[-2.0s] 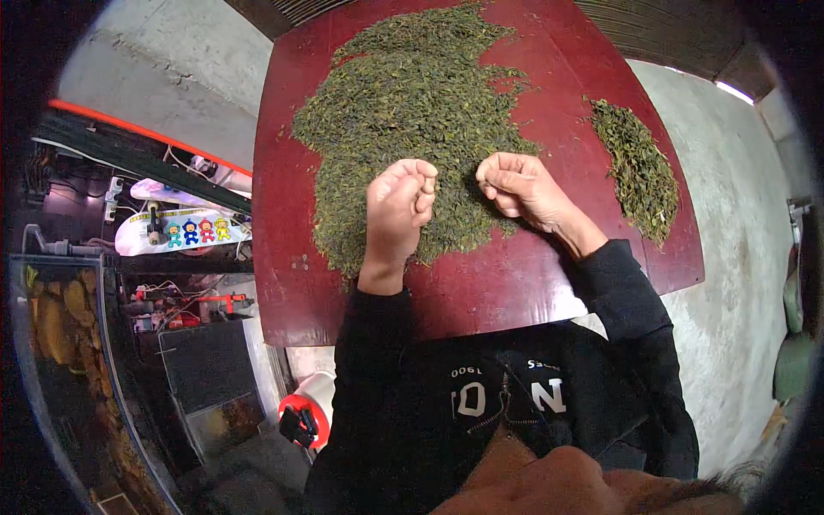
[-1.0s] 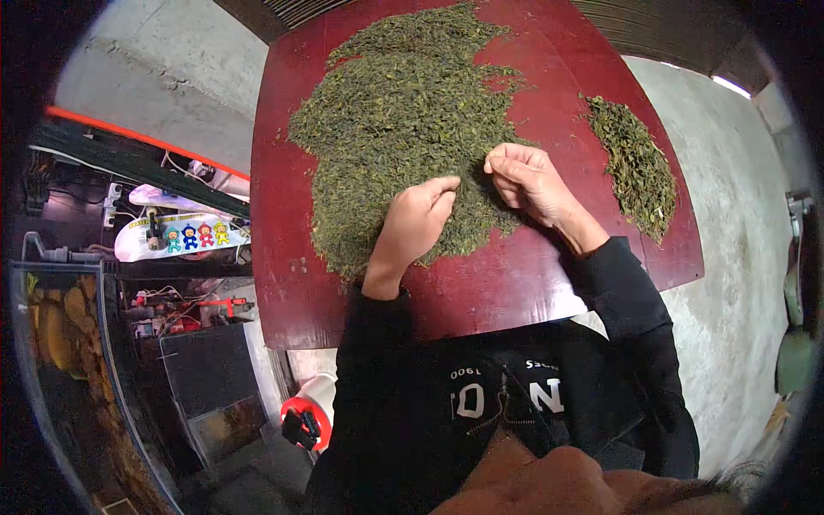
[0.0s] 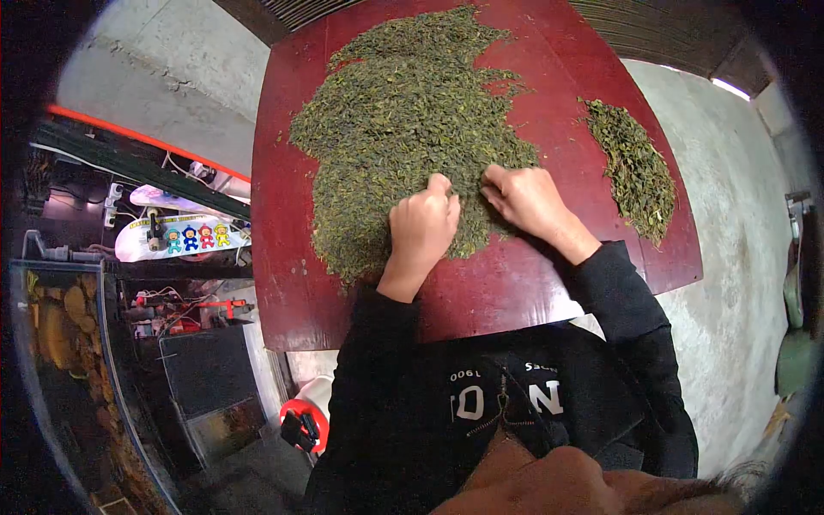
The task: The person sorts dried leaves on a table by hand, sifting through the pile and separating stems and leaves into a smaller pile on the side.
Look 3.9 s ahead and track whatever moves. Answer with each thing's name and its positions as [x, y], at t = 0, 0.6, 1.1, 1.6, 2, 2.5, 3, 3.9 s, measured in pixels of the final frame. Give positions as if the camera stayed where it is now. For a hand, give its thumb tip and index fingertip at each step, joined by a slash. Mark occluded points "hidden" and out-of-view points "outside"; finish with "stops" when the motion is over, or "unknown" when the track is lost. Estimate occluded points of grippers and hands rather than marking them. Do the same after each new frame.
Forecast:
left hand: [451, 202]/[439, 190] [421, 180]/[416, 166] [419, 181]/[419, 176] [424, 191]/[424, 185] [447, 197]/[451, 194] [431, 194]/[432, 195] [427, 208]/[423, 211] [451, 208]/[452, 203]
right hand: [491, 195]/[498, 187] [499, 172]/[503, 164] [493, 198]/[496, 188] [489, 182]/[493, 187] [495, 175]/[497, 186] [494, 182]/[491, 182] [496, 186]/[488, 176] [498, 177]/[495, 175]

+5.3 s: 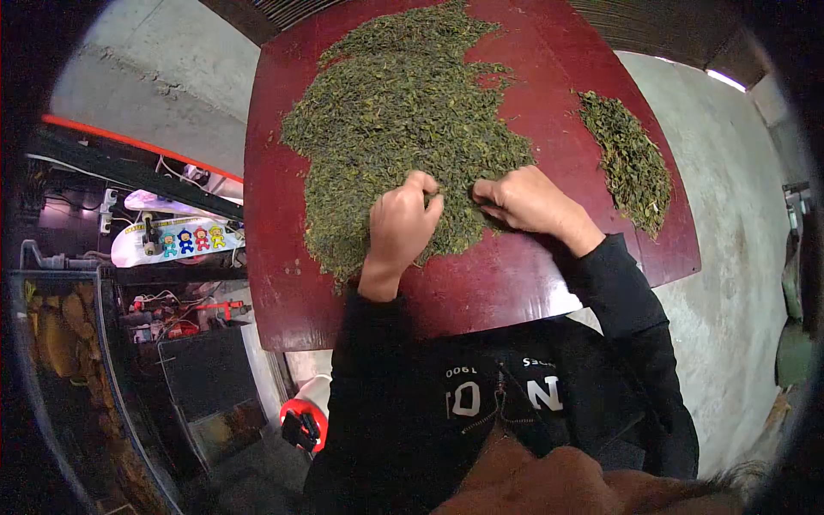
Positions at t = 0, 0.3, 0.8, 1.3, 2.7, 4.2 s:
left hand: [430, 201]/[422, 190] [443, 222]/[440, 206] [441, 208]/[438, 203] [451, 188]/[456, 195] [505, 232]/[492, 171] [522, 243]/[520, 241]
right hand: [493, 208]/[493, 200] [490, 193]/[494, 191] [485, 173]/[492, 184] [486, 162]/[495, 179] [540, 109]/[532, 130] [505, 117]/[503, 113]

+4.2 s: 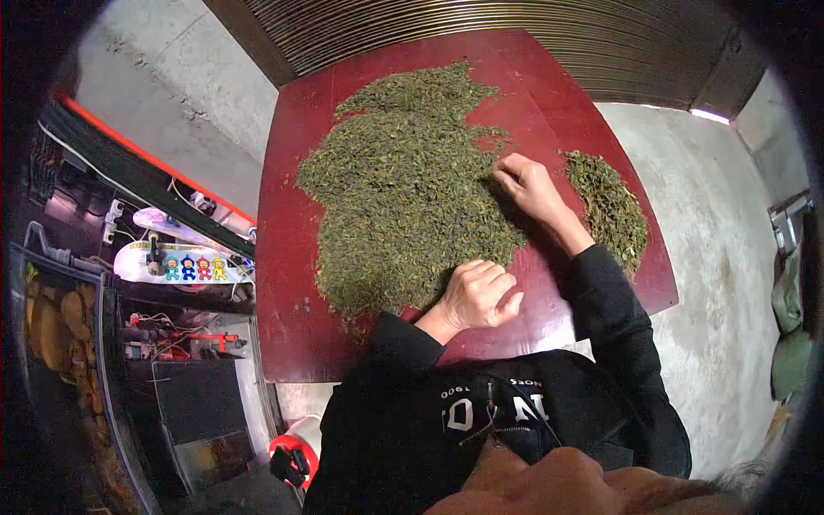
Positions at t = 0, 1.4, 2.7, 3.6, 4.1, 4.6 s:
left hand: [512, 288]/[510, 286] [415, 197]/[416, 185] [437, 194]/[434, 191] [447, 220]/[445, 216] [448, 217]/[446, 215] [439, 220]/[441, 208]
right hand: [500, 178]/[499, 174] [484, 208]/[488, 202] [486, 206]/[490, 202] [486, 193]/[482, 189] [483, 191]/[473, 195] [478, 197]/[471, 189]

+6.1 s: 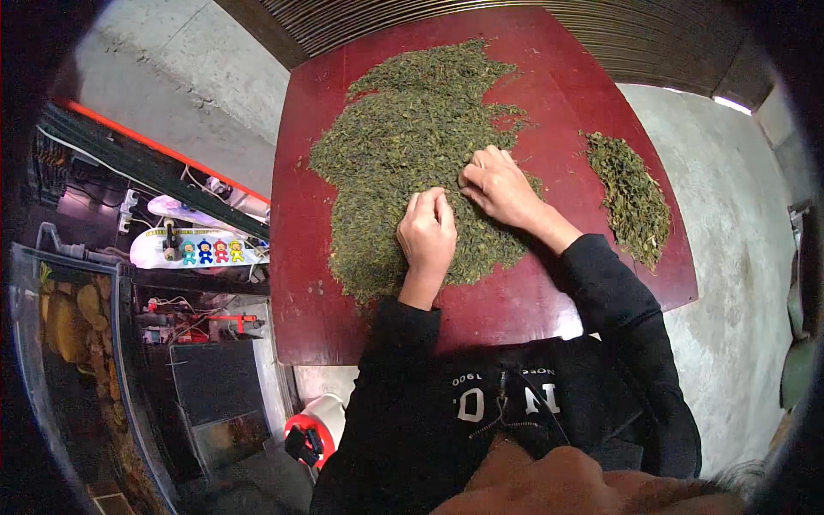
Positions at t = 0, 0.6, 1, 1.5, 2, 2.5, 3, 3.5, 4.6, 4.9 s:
left hand: [441, 200]/[440, 193] [470, 213]/[470, 206] [469, 216]/[468, 211] [471, 219]/[471, 212] [472, 215]/[473, 207] [469, 213]/[468, 206] [480, 217]/[483, 206] [509, 233]/[511, 221] [529, 244]/[530, 238] [527, 242]/[527, 238]
right hand: [469, 186]/[470, 183] [504, 196]/[511, 198] [516, 185]/[521, 189] [503, 193]/[503, 191] [498, 196]/[498, 191] [499, 193]/[503, 192] [523, 178]/[522, 185] [530, 173]/[528, 174] [545, 169]/[540, 171] [541, 170]/[536, 176]

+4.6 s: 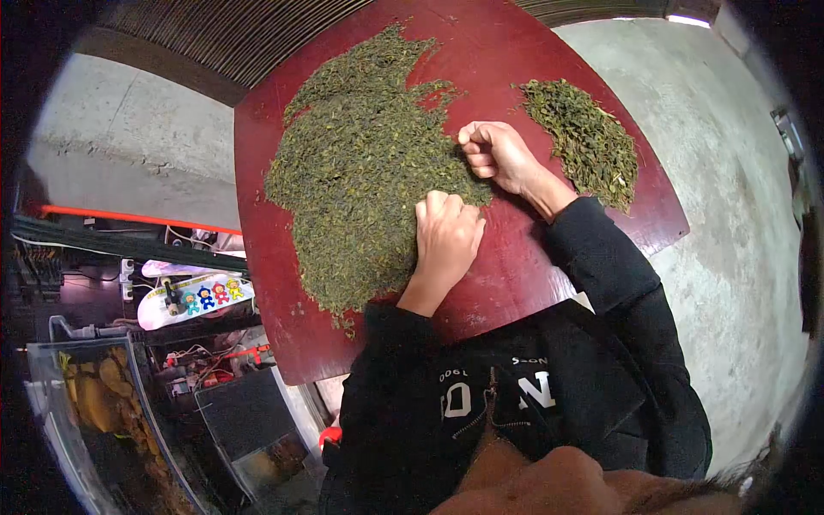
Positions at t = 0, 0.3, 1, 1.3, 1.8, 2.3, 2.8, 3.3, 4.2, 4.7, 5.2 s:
left hand: [477, 219]/[475, 213] [475, 218]/[473, 213] [403, 203]/[401, 204] [403, 202]/[400, 198] [375, 197]/[375, 186] [379, 197]/[381, 186] [363, 200]/[368, 189] [391, 216]/[402, 212] [368, 211]/[379, 205] [376, 212]/[385, 212] [381, 235]/[382, 241]
right hand: [472, 137]/[465, 141] [468, 140]/[462, 147] [486, 161]/[487, 167] [488, 190]/[486, 191] [473, 203]/[472, 199] [464, 190]/[462, 188] [454, 200]/[449, 193] [443, 182]/[443, 184] [437, 184]/[436, 195] [433, 242]/[430, 239] [435, 209]/[418, 200]

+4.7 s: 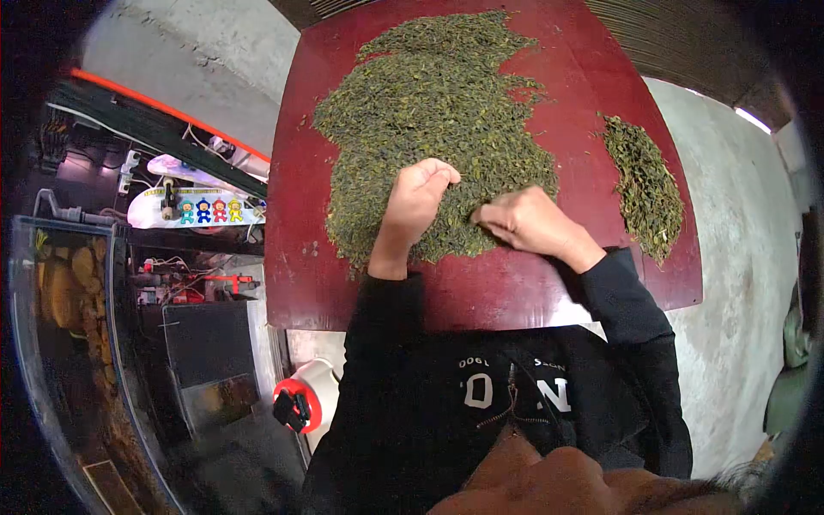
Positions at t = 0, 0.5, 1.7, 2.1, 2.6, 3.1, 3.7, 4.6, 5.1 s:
left hand: [448, 176]/[457, 180] [441, 201]/[438, 208] [485, 197]/[480, 184] [484, 197]/[479, 187] [484, 190]/[482, 189] [500, 191]/[503, 193] [461, 166]/[473, 168] [473, 194]/[484, 159] [326, 470]/[285, 436]
right hand: [492, 226]/[490, 222] [502, 196]/[489, 182] [517, 176]/[519, 175] [516, 176]/[519, 176] [513, 174]/[514, 180] [508, 172]/[496, 199] [516, 152]/[485, 196] [593, 119]/[577, 132] [612, 118]/[616, 113]

